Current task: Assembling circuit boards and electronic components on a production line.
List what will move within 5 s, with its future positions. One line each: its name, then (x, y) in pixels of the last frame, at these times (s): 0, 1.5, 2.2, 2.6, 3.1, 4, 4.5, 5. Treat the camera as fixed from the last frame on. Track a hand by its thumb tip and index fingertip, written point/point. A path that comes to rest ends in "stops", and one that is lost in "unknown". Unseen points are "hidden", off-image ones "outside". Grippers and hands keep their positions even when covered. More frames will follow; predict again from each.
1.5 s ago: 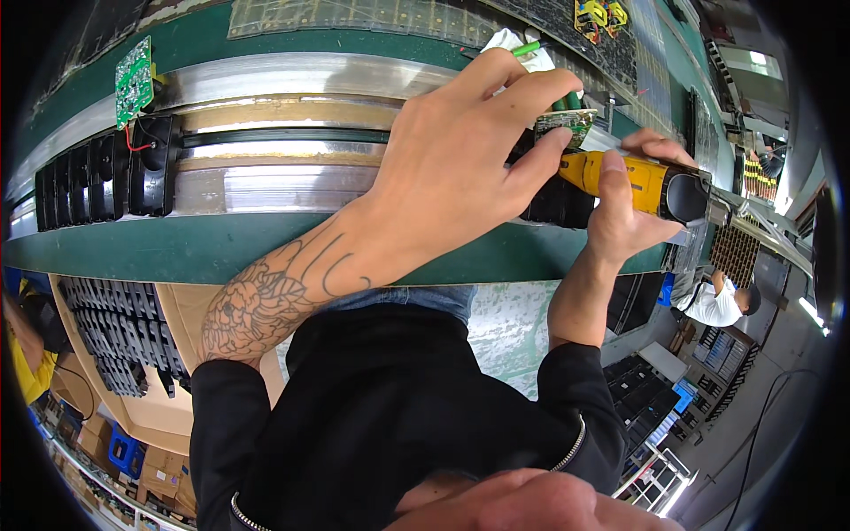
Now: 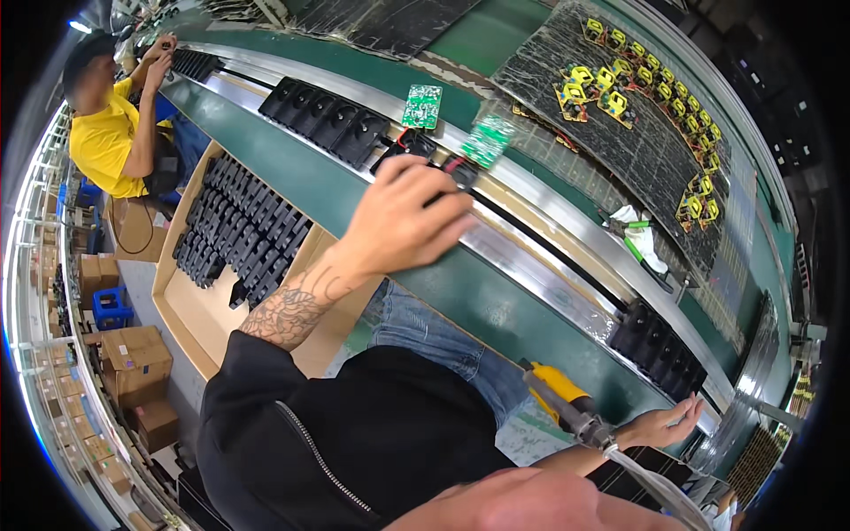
green circuit board: (487, 138) (460, 125) stops
green circuit board: hidden (638, 215) (637, 232) (628, 240) (621, 240) (616, 238) stops
black plastic housing: (454, 177) (421, 173) stops
left hand: (463, 216)/(467, 201) (619, 228)/(650, 183) (619, 250)/(643, 199) (601, 255)/(638, 208) (592, 255)/(628, 210) (587, 253)/(624, 207) (589, 252)/(625, 213) (590, 250)/(621, 223)
right hand: (690, 404)/(695, 395) (652, 311)/(668, 287) (608, 296)/(616, 277) (599, 281)/(610, 264) (594, 273)/(607, 252) (593, 272)/(605, 256) (592, 274)/(605, 256) (552, 485)/(561, 434)

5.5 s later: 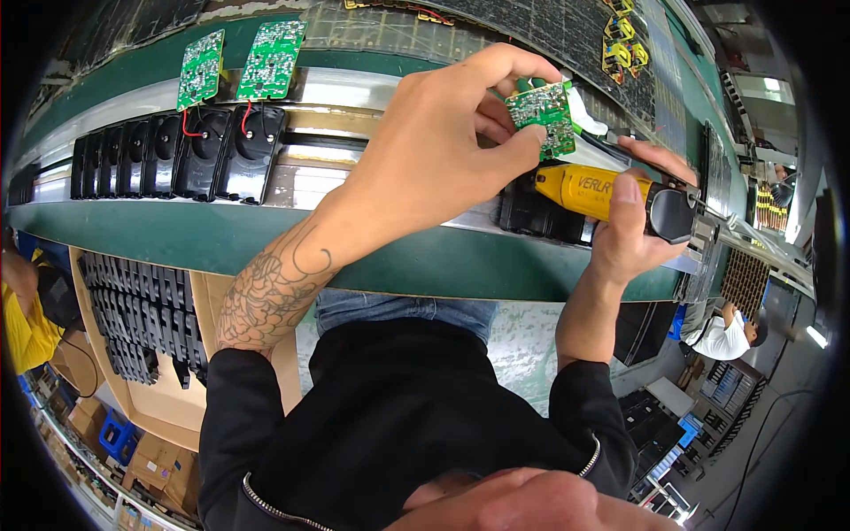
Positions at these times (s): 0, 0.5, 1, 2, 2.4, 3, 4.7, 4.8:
yellow pneumatic crimping tool: (608, 196) (603, 192) (602, 193) (523, 419) (523, 419) (523, 419) (620, 194) (620, 194)
left hand: (521, 143)/(549, 92) (521, 140)/(546, 89) (523, 140)/(547, 90) (521, 138)/(539, 87) (529, 149)/(543, 92) (528, 157)/(548, 100) (533, 150)/(532, 101) (534, 151)/(533, 101)
right hand: (615, 180)/(637, 144) (604, 174)/(628, 140) (604, 177)/(626, 145) (553, 176)/(556, 171) (553, 178)/(554, 176) (552, 189)/(554, 181) (616, 178)/(660, 152) (617, 176)/(663, 151)

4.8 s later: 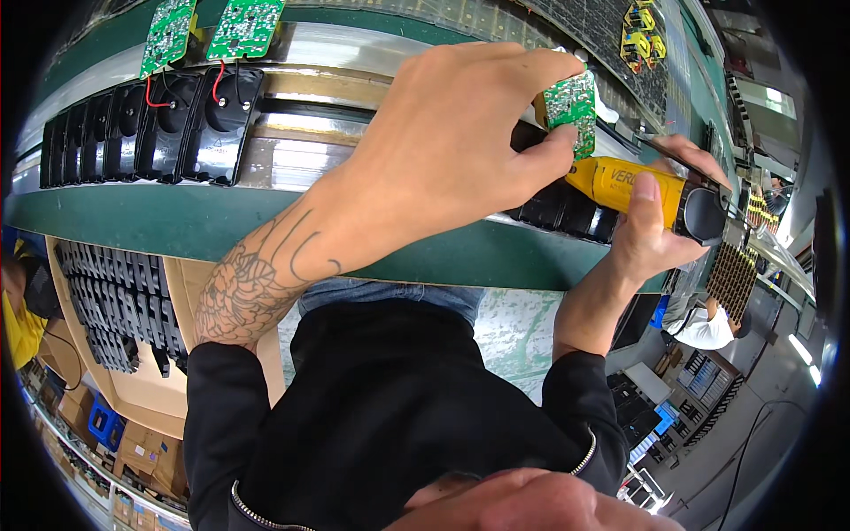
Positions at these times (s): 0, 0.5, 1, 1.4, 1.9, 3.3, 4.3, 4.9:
yellow pneumatic crimping tool: (640, 192) (635, 195) (636, 301) (573, 391) stops
green circuit board: (572, 113) (572, 113) (553, 103) (548, 91) (286, 17) stops
green circuit board: hidden hidden hidden hidden hidden (627, 132) (583, 103) (578, 101)
black plastic housing: (537, 199) (537, 199) (537, 199) (515, 159) (258, 125) stops
row of black plastic housings: hidden hidden (634, 225) (623, 212) (594, 197) (586, 226) stops
left hand: (555, 136)/(558, 80) (557, 135)/(560, 82) (541, 115)/(563, 62) (501, 223)/(522, 207) (326, 196)/(343, 177) (641, 150)/(626, 93) (589, 132)/(611, 71) (584, 126)/(606, 74)
right hand: (636, 172)/(686, 153) (626, 171)/(681, 151) (630, 314)/(687, 275) (642, 256)/(648, 248) (650, 210)/(650, 209) (658, 189)/(673, 194) (551, 162)/(551, 162) (548, 147)/(550, 149)

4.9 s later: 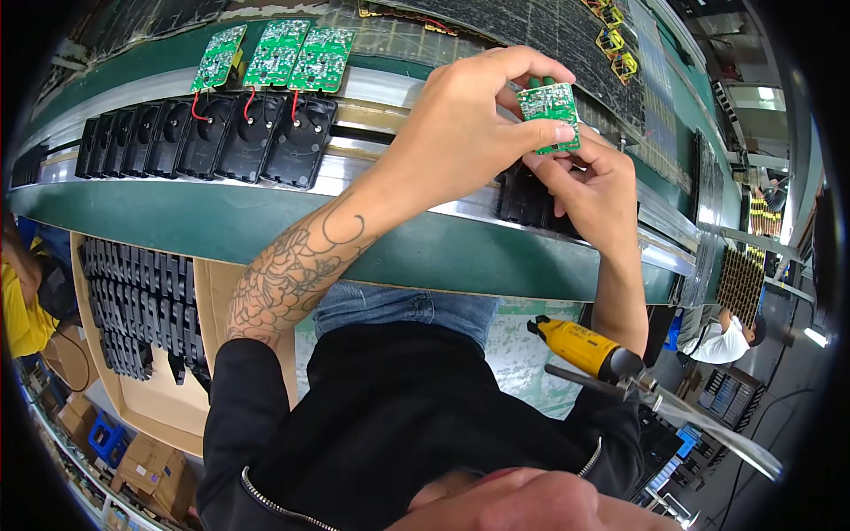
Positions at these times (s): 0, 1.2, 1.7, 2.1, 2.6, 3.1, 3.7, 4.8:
yellow pneumatic crimping tool: (587, 350) (605, 187) (597, 184) (598, 186) (613, 203) (549, 368) (549, 368) (532, 365)
left hand: (554, 135)/(566, 89) (544, 136)/(547, 80) (547, 137)/(546, 78) (548, 134)/(545, 79) (543, 131)/(543, 75) (540, 130)/(544, 77) (540, 141)/(550, 90) (543, 139)/(562, 99)
right hand: (532, 161)/(534, 163) (576, 185)/(625, 138) (580, 182)/(615, 134) (581, 179)/(615, 136) (597, 187)/(643, 150) (567, 167)/(566, 154) (555, 184)/(558, 178) (555, 363)/(535, 352)

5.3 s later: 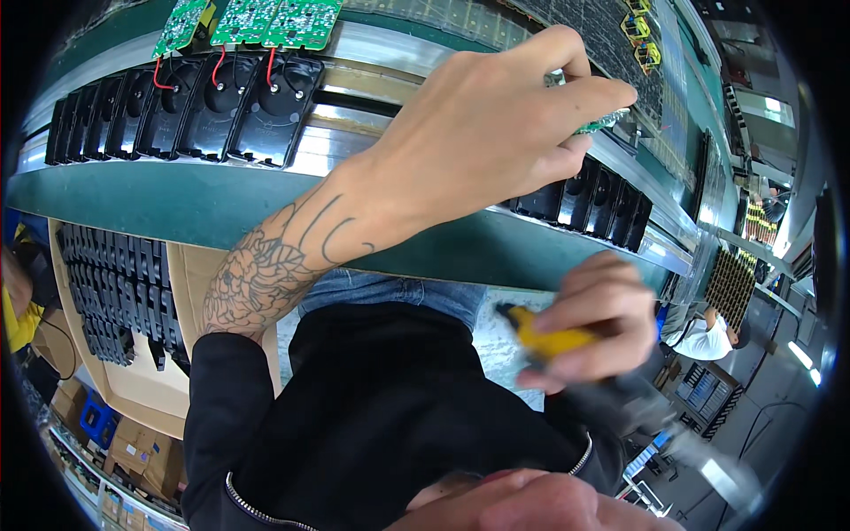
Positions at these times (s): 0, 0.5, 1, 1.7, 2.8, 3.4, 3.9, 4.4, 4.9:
yellow pneumatic crimping tool: (564, 352) (648, 190) (646, 182) (645, 184) (669, 232) (643, 277) (585, 253) stops
green circuit board: (602, 119) (609, 128) (614, 125) (614, 127) (602, 110) (567, 109) (369, 23) (381, 13) (381, 13)
green circuit board: hidden hidden hidden hidden hidden hidden (691, 82) (648, 36) (681, 68)
black plastic housing: (538, 202) (538, 202) (538, 202) (538, 202) (538, 202) (538, 202) (370, 121) (343, 115) (343, 115)
left hand: (560, 133)/(598, 109) (564, 139)/(601, 122) (573, 139)/(600, 121) (573, 137)/(598, 119) (569, 126)/(593, 92) (560, 169)/(598, 143) (380, 167)/(391, 131) (429, 233)/(458, 226) (668, 112)/(651, 98)
right hand: (526, 376)/(539, 371) (643, 159)/(694, 146) (623, 150)/(666, 135) (618, 152)/(662, 134) (681, 218)/(717, 196) (647, 270)/(691, 251) (657, 312)/(655, 255) (652, 60)/(656, 58) (695, 141)/(688, 126)

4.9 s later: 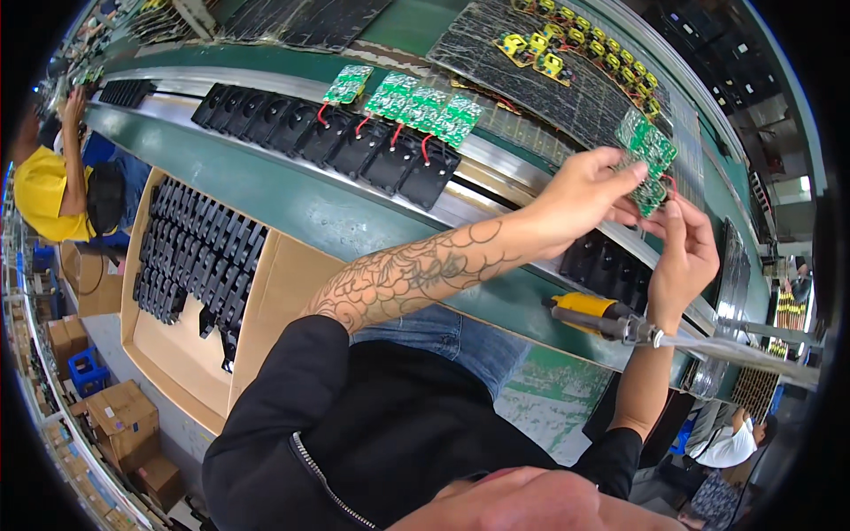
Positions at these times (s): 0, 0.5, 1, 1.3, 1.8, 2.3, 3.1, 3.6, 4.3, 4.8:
yellow pneumatic crimping tool: (591, 311) (591, 311) (591, 311) (591, 311) (591, 311) (591, 311) (591, 311) (591, 311) (631, 295) (634, 268)
green circuit board: hidden hidden (623, 130) (627, 161) (608, 183) (603, 168) (596, 210) (591, 203) stops
left hand: (636, 178)/(634, 175) (600, 144)/(598, 132) (589, 164)/(594, 153) (602, 161)/(607, 153) (607, 175)/(614, 175) (608, 173)/(605, 154) (597, 210)/(596, 184) (589, 209)/(586, 183) stops
right hand: (672, 201)/(667, 192) (665, 150)/(668, 141) (620, 130)/(640, 147) (644, 165)/(620, 168) (594, 231)/(603, 223) (599, 254)/(605, 245) (589, 250)/(596, 250) (586, 249)/(593, 244) (600, 297)/(630, 255) (620, 245)/(654, 230)

